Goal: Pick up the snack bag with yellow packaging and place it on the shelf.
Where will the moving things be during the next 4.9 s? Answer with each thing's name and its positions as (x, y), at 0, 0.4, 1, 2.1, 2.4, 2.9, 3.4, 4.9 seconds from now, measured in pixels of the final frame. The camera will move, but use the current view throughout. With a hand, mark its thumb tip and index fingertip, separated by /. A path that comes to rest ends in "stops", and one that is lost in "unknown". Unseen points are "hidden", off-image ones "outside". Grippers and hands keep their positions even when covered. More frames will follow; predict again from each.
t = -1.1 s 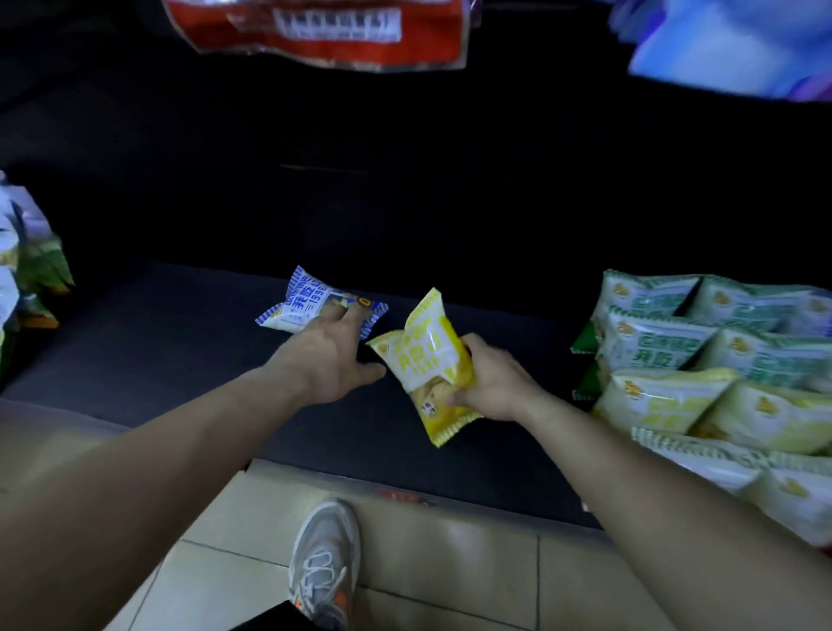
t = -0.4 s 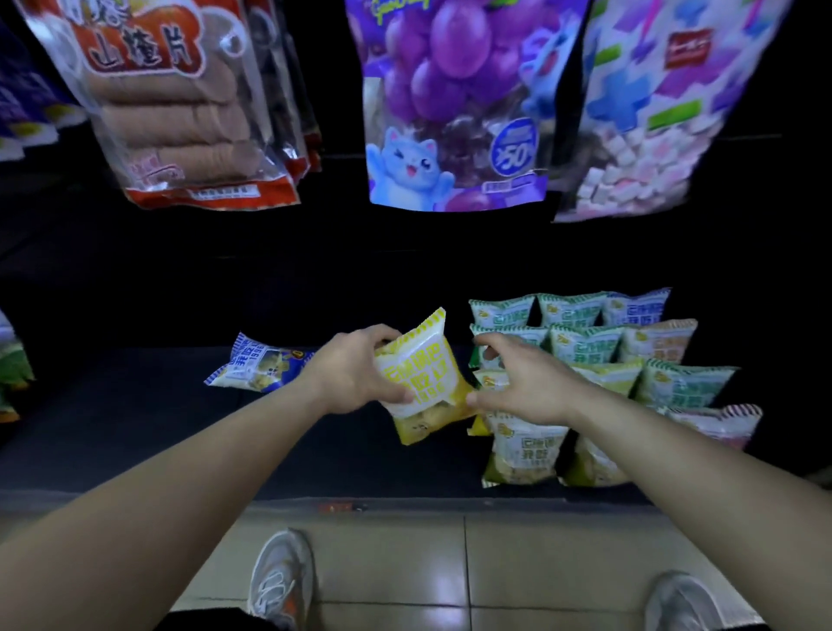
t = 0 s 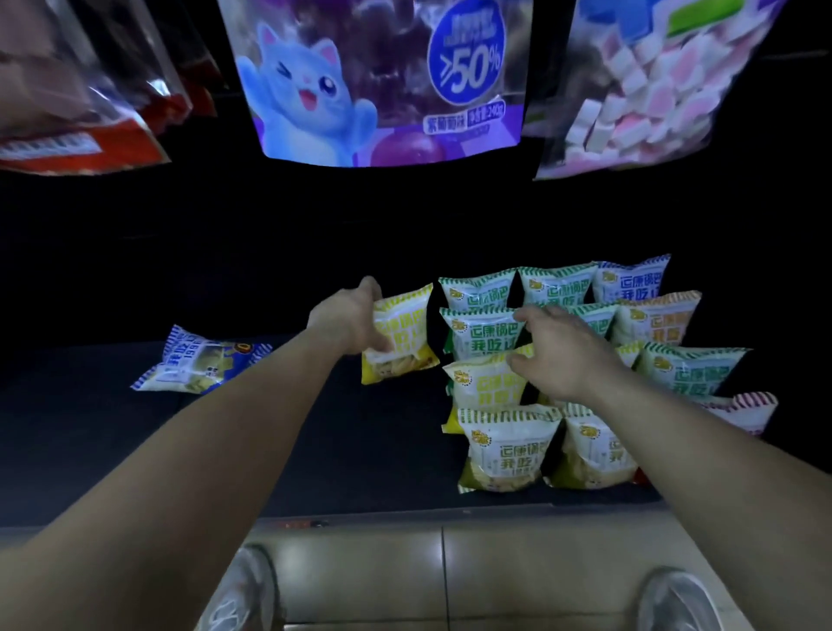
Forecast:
yellow snack bag: (398, 334) (397, 328) (407, 313) stops
blue and white snack bag: (200, 363) (200, 363) (200, 363) (200, 367) (214, 367) (230, 396) (252, 407) (407, 358)
left hand: (391, 347)/(377, 296) (390, 325)/(385, 288) (393, 313)/(379, 270) (63, 448)/(35, 413) (77, 447)/(52, 416) (89, 447)/(68, 410) (144, 458)/(133, 373) (400, 359)/(396, 312)
right hand: (506, 351)/(517, 305) (490, 337)/(504, 304) (482, 346)/(489, 311) (184, 369)/(204, 348) (202, 402)/(224, 345) (199, 437)/(236, 397) (246, 474)/(249, 387) (492, 362)/(509, 319)

